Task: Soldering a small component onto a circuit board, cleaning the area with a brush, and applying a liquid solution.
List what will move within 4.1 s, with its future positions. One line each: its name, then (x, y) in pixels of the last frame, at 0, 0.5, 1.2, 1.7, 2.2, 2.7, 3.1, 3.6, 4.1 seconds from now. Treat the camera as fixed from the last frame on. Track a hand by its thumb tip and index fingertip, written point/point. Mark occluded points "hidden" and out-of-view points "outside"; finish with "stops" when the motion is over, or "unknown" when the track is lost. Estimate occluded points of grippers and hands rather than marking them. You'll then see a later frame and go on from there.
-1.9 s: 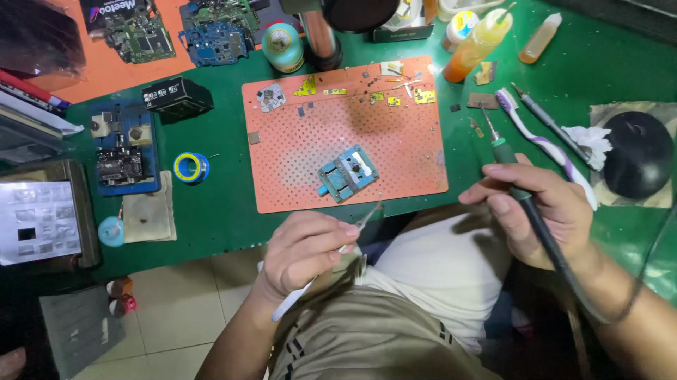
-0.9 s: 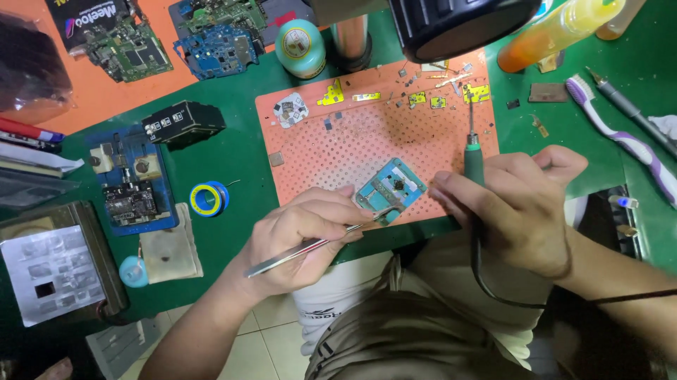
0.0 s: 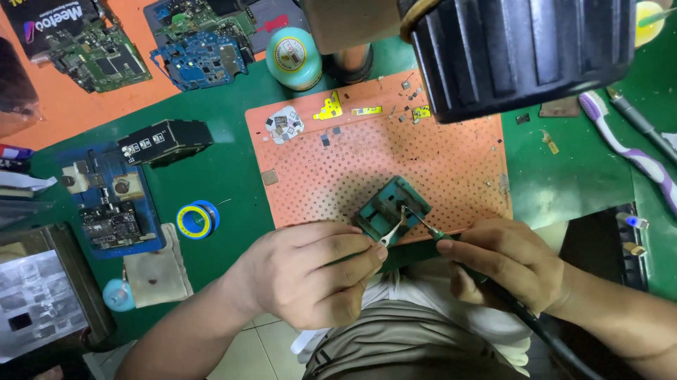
left hand: (361, 283)/(358, 278) (367, 293)/(357, 286) (373, 279)/(360, 283) (379, 279)/(376, 280) (381, 273)/(375, 275) (387, 270)/(376, 273) (389, 266)/(376, 271) (386, 265)/(375, 270) (384, 268)/(374, 273)
right hand: (448, 267)/(447, 245) (446, 265)/(437, 244) (452, 264)/(435, 248) (455, 271)/(425, 251) (460, 263)/(431, 248) (459, 261)/(432, 247) (459, 260)/(435, 244) (459, 256)/(431, 245) (458, 262)/(433, 248)

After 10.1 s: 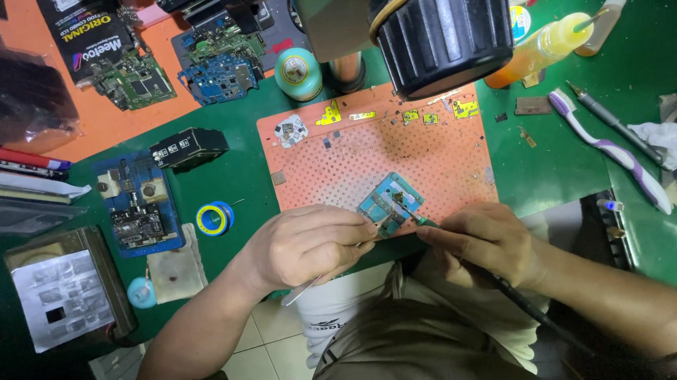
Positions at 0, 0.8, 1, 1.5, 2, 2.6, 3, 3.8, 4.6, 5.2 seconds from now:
left hand: (370, 241)/(358, 252) (369, 241)/(361, 249) (368, 241)/(359, 251) (368, 242)/(359, 248) (371, 240)/(359, 248) (371, 241)/(359, 249) (373, 240)/(362, 248) (376, 243)/(365, 251) (381, 240)/(369, 249) (384, 238)/(370, 250)

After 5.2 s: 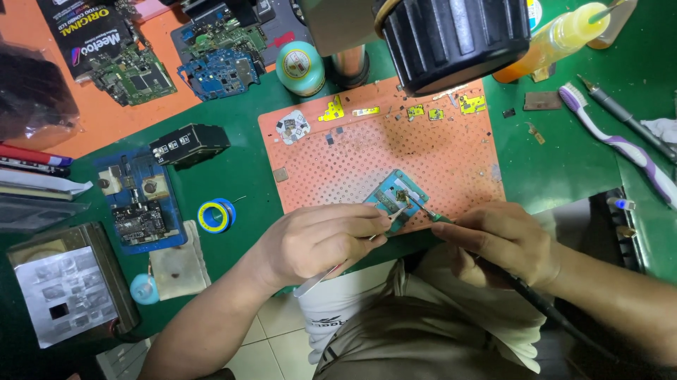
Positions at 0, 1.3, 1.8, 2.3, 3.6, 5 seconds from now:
left hand: (387, 237)/(373, 249) (385, 243)/(373, 252) (383, 244)/(375, 251) (380, 244)/(372, 251) (372, 241)/(363, 250) (379, 237)/(368, 245)

